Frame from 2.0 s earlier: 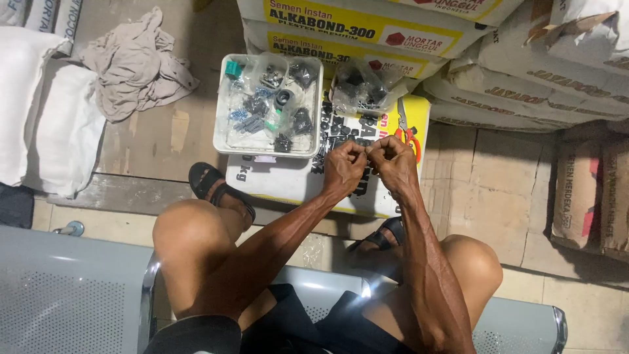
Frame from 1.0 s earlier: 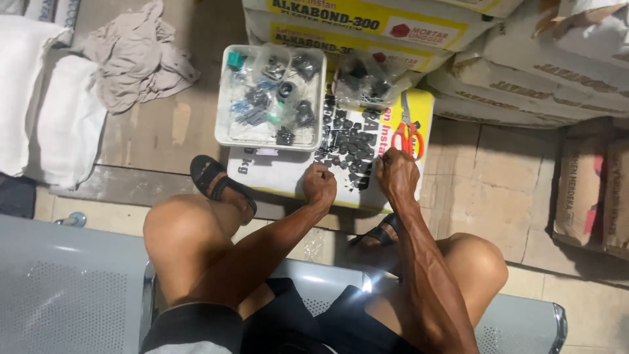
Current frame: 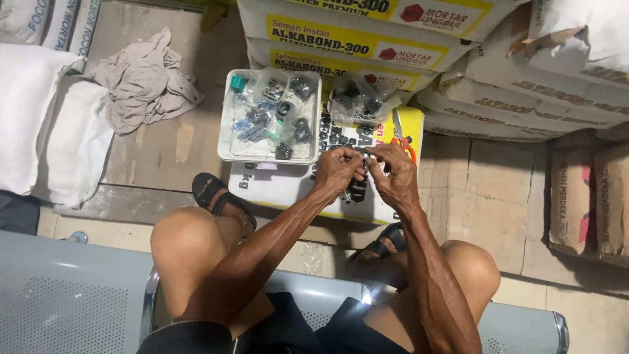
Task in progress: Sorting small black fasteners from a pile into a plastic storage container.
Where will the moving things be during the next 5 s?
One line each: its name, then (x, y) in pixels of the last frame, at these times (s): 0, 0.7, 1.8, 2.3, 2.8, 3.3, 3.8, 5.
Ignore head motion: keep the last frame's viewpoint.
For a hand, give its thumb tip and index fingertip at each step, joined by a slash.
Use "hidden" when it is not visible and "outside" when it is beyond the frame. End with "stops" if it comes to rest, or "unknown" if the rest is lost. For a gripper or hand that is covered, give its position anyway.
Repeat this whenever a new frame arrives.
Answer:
small silver screw: hidden hidden hidden hidden (336, 170) (366, 162) (357, 163) (358, 164)
left hand: (361, 159)/(363, 157) (360, 163)/(360, 163) (341, 177)/(344, 180) (315, 183)/(317, 183) (317, 175)/(322, 179) (361, 165)/(362, 163) (354, 163)/(358, 167) (354, 162)/(355, 163)
right hand: (369, 159)/(366, 150) (363, 169)/(366, 167) (380, 179)/(378, 175) (328, 174)/(330, 166) (340, 175)/(343, 170) (370, 166)/(368, 157) (360, 169)/(359, 164) (359, 168)/(361, 160)

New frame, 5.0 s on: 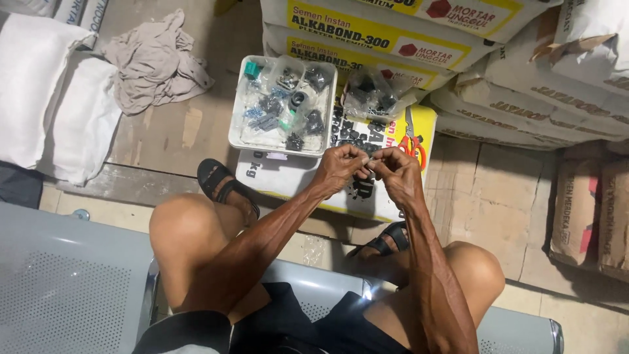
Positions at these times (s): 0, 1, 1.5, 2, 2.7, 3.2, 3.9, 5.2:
small silver screw: hidden hidden hidden hidden (362, 158) (365, 163) (377, 176) hidden
left hand: (367, 158)/(368, 158) (351, 152)/(355, 148) (334, 174)/(334, 173) (320, 179)/(320, 176) (355, 160)/(356, 160) (363, 161)/(361, 163) (363, 162)/(362, 168) (347, 163)/(351, 163)
right hand: (371, 164)/(374, 156) (378, 171)/(381, 174) (377, 171)/(382, 167) (327, 163)/(329, 157) (365, 164)/(359, 154) (365, 169)/(363, 165) (377, 179)/(380, 176) (356, 145)/(356, 140)

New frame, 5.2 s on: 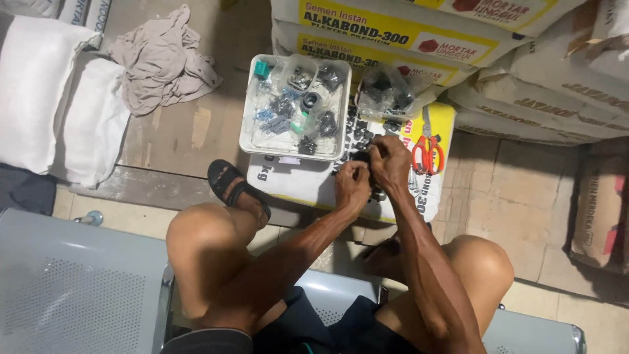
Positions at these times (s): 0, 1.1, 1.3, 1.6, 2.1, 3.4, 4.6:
small silver screw: (371, 148) (416, 146) (416, 142) (413, 150) (410, 152) hidden hidden
left hand: (362, 169)/(366, 168) (410, 150)/(411, 145) (414, 147)/(412, 140) (406, 150)/(411, 148) (402, 153)/(403, 153) (365, 203)/(371, 195) (384, 137)/(382, 134)
right hand: (372, 150)/(372, 145) (421, 149)/(414, 145) (418, 146)/(410, 146) (414, 153)/(406, 151) (414, 153)/(418, 151) (407, 204)/(406, 196) (396, 162)/(398, 151)

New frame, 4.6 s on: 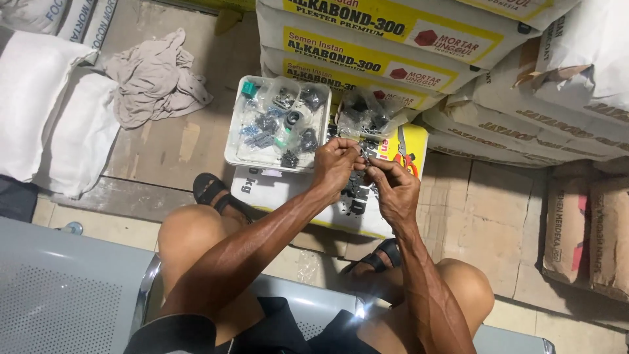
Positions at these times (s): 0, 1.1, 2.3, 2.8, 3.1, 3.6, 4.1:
left hand: (357, 148)/(356, 146) (372, 159)/(378, 159) (356, 161)/(358, 166) (354, 198)/(358, 194) (355, 196)/(354, 197) (363, 160)/(363, 156) (362, 167)/(368, 164)
right hand: (367, 170)/(369, 161) (378, 160)/(379, 156) (372, 182)/(378, 174) (375, 183)/(374, 179) (382, 180)/(383, 177) (382, 179)/(382, 170) (379, 175)/(378, 170)

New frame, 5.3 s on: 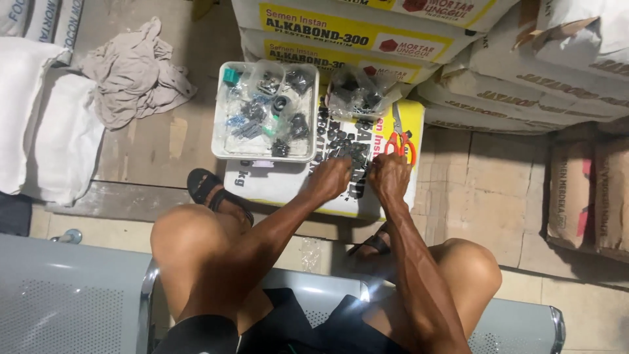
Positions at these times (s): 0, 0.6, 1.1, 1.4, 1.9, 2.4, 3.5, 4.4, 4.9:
small silver screw: hidden hidden hidden (368, 159) (378, 148) (365, 148) hidden hidden hidden
left hand: (348, 175)/(350, 174) (350, 178)/(350, 179) (346, 163)/(349, 164) (350, 157)/(351, 156) (353, 140)/(352, 135) (355, 141)/(354, 136) (342, 157)/(338, 164) (347, 167)/(347, 171) (349, 154)/(353, 149)
right hand: (376, 167)/(375, 166) (369, 176)/(366, 171) (363, 172)/(364, 169) (367, 164)/(367, 159) (382, 154)/(382, 147) (366, 155)/(367, 147) (346, 157)/(347, 153) (361, 171)/(362, 170) (369, 163)/(366, 154)

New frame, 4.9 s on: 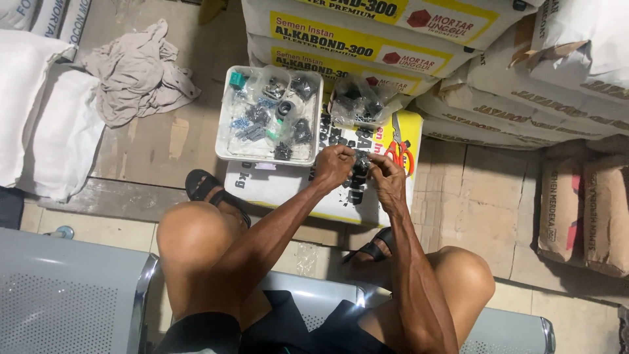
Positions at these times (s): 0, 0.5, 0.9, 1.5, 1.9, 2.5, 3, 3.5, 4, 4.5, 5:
left hand: (351, 157)/(354, 153) (353, 152)/(354, 148) (359, 159)/(365, 159) (352, 124)/(355, 124) (347, 153)/(346, 155) (344, 188)/(344, 192) (360, 137)/(364, 133) (360, 140)/(364, 137) (369, 144)/(376, 142) (342, 137)/(342, 136) (352, 146)/(353, 148)
right hand: (370, 166)/(368, 158) (368, 166)/(366, 159) (367, 162)/(365, 156) (348, 164)/(350, 160) (344, 167)/(342, 165) (372, 179)/(370, 174) (382, 160)/(381, 151) (375, 159)/(372, 153) (382, 148)/(386, 135) (335, 164)/(335, 155) (357, 165)/(358, 158)

